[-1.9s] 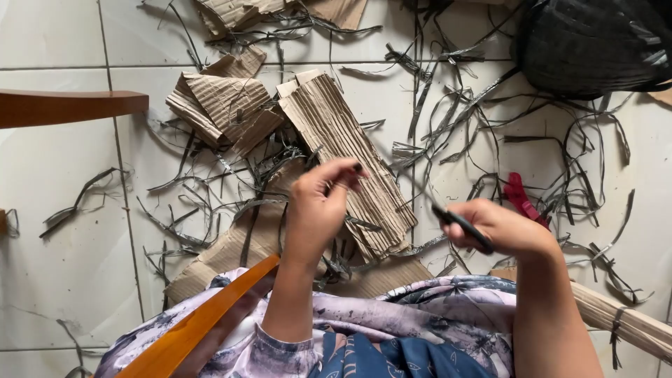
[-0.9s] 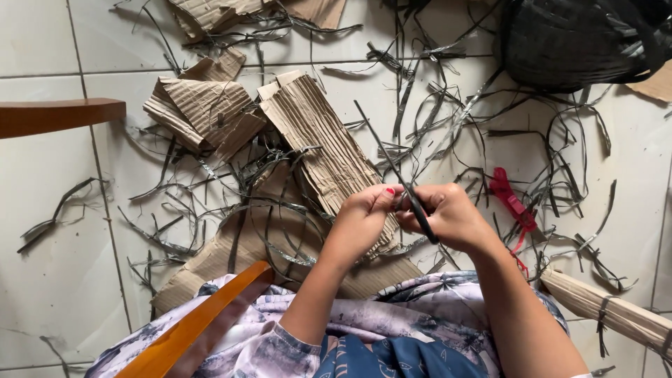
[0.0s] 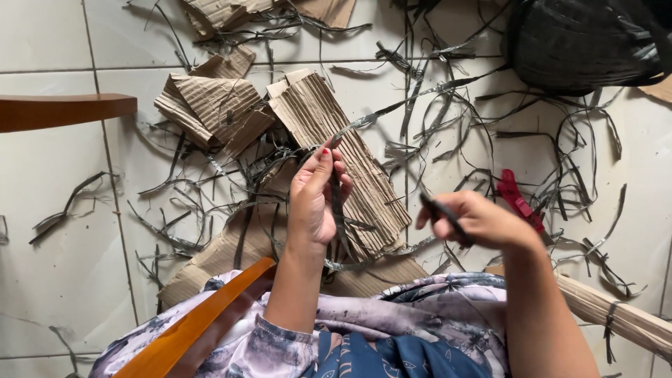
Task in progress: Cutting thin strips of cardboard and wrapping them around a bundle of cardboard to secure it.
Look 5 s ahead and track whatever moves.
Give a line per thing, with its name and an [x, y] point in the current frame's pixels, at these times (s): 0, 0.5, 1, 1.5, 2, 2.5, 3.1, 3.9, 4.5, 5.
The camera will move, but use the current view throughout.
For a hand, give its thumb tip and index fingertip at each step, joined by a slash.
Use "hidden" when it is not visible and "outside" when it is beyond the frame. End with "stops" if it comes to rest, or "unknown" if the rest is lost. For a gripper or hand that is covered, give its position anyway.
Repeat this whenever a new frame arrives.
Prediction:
black-handled scissors: [426, 202] [433, 173] [431, 204] [418, 217] [424, 214] [453, 196] [415, 239] [386, 167] [422, 181] [422, 181]
long black raffia strip: [334, 173] [334, 173] [336, 178] [358, 191] [360, 198] [385, 203] [436, 231] [357, 234] [393, 243] [447, 286]
red utility knife: [519, 200] [519, 200] [519, 200] [519, 200] [519, 200] [519, 200] [519, 200] [519, 200] [649, 159] [606, 191]
left hand: [324, 150]/[333, 140] [326, 157]/[334, 141] [330, 172]/[351, 159] [369, 188]/[381, 194] [369, 190]/[384, 199] [387, 202]/[401, 204] [439, 224]/[445, 222] [418, 239]/[426, 206] [434, 255]/[437, 227] [461, 296]/[476, 288]
right hand: [428, 229]/[432, 229] [454, 198]/[430, 217] [446, 230]/[451, 242] [434, 256]/[441, 251] [439, 237]/[464, 245] [455, 217]/[475, 234] [400, 224]/[396, 227] [520, 204]/[522, 192] [509, 162]/[529, 156] [543, 198]/[541, 199]

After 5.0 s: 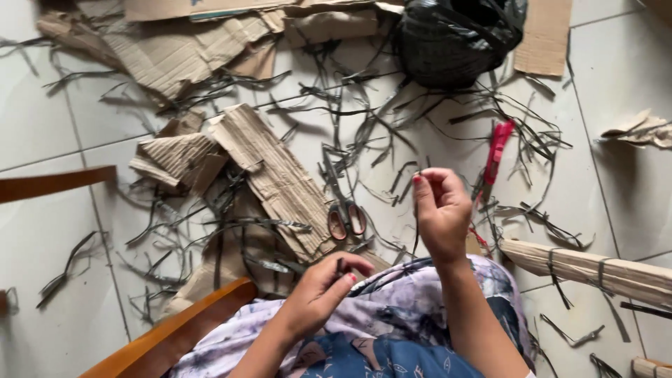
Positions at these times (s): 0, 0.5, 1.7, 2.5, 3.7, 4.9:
long black raffia strip: [315, 271] [329, 253] [315, 230] [305, 222] [310, 219] [311, 228]
left hand: [350, 280]/[369, 271] [330, 260]/[342, 270] [315, 231]/[322, 226] [299, 225]/[302, 221] [297, 216]/[311, 217] [300, 223]/[299, 221]
right hand: [417, 180]/[417, 180] [328, 211]/[320, 208] [318, 218]/[317, 226] [304, 234]/[304, 216] [315, 212]/[315, 215] [313, 222]/[313, 221]

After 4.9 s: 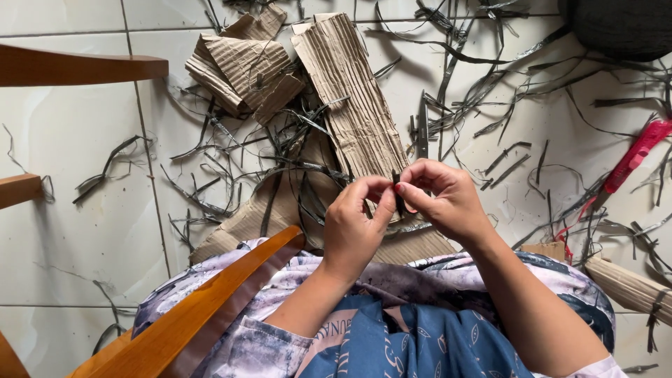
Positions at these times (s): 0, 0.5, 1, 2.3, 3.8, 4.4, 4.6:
long black raffia strip: [399, 197] [407, 207] [409, 207] [412, 201] [402, 191] [397, 184] [400, 186]
left hand: [391, 190]/[390, 187] [401, 195]/[398, 197] [395, 194]/[398, 198] [407, 205]/[392, 188] [409, 196]/[382, 173] [393, 188]/[376, 192] [393, 192]/[373, 200]
right hand: [398, 191]/[398, 189] [402, 184]/[399, 189] [410, 183]/[402, 191] [413, 175]/[408, 181] [405, 189]/[405, 195] [402, 199]/[403, 187] [401, 191]/[406, 189]

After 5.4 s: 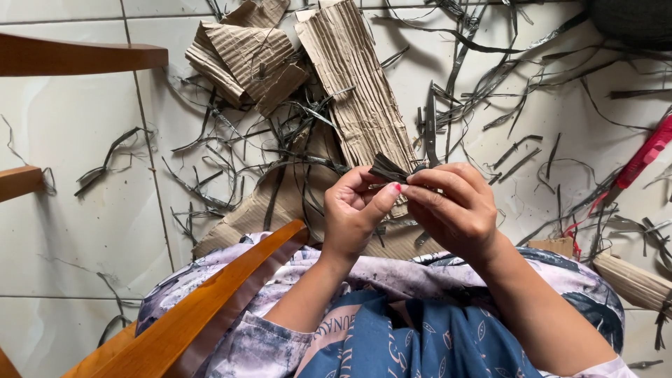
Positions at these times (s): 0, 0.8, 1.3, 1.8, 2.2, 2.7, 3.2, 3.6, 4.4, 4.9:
long black raffia strip: [397, 176] [400, 177] [405, 179] [403, 179] [405, 182] [405, 182] [405, 183] [406, 186] [413, 190] [413, 205]
left hand: [398, 188]/[390, 174] [397, 182]/[402, 177] [402, 187]/[405, 182] [402, 188]/[404, 185] [408, 193]/[404, 186] [408, 192]/[405, 184] [406, 193]/[403, 185] [399, 190]/[397, 176] [411, 188]/[395, 150] [406, 189]/[388, 151]
right hand: [408, 187]/[406, 193] [402, 179]/[397, 174] [405, 179]/[407, 173] [408, 176]/[409, 177] [405, 181]/[407, 176] [405, 180]/[406, 180] [406, 181]/[408, 180] [409, 182]/[406, 185] [414, 179]/[411, 178] [414, 181]/[407, 167]

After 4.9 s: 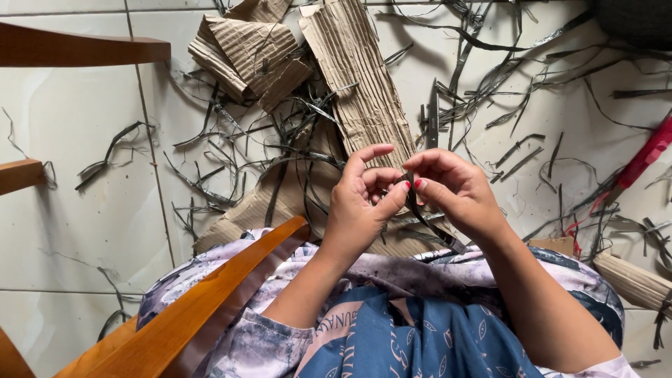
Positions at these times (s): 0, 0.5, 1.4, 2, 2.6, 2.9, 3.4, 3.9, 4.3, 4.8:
long black raffia strip: [415, 205] [415, 203] [415, 203] [388, 183] [402, 154] [403, 141] [377, 188] [413, 232] [393, 184] [379, 190]
left hand: [407, 189]/[391, 150] [402, 187]/[391, 150] [394, 181]/[382, 147] [340, 153]/[343, 140] [393, 190]/[393, 191] [377, 174]/[385, 190] [335, 154]/[357, 165] [397, 269]/[394, 277] [405, 175]/[426, 177] [375, 159]/[389, 146]
right hand: [416, 181]/[409, 166] [417, 186]/[415, 180] [418, 176]/[415, 175] [407, 193]/[403, 180] [446, 147]/[443, 151] [499, 121]/[490, 124] [403, 184]/[399, 184] [468, 112]/[450, 121] [396, 186]/[383, 136] [391, 206]/[393, 189]

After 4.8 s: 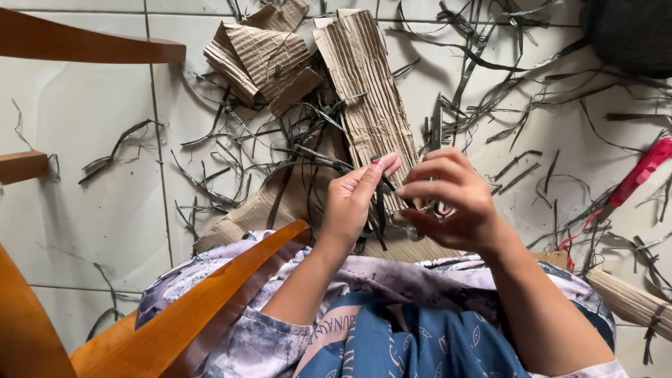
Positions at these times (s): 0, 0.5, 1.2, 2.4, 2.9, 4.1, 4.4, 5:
long black raffia strip: [382, 194] [391, 183] [396, 186] [396, 186] [411, 188] [408, 189] [418, 181] [433, 207]
left hand: [379, 163]/[393, 152] [382, 176]/[400, 192] [405, 181]/[392, 164] [401, 174]/[388, 175] [408, 185]/[394, 181] [398, 172]/[399, 172] [381, 165]/[386, 167] [414, 214]/[416, 219]
right hand: [394, 210]/[397, 193] [404, 186]/[402, 184] [391, 207]/[400, 205] [391, 205]/[396, 205] [414, 200]/[416, 178] [419, 176]/[422, 174] [446, 147]/[443, 148] [480, 118]/[470, 128]

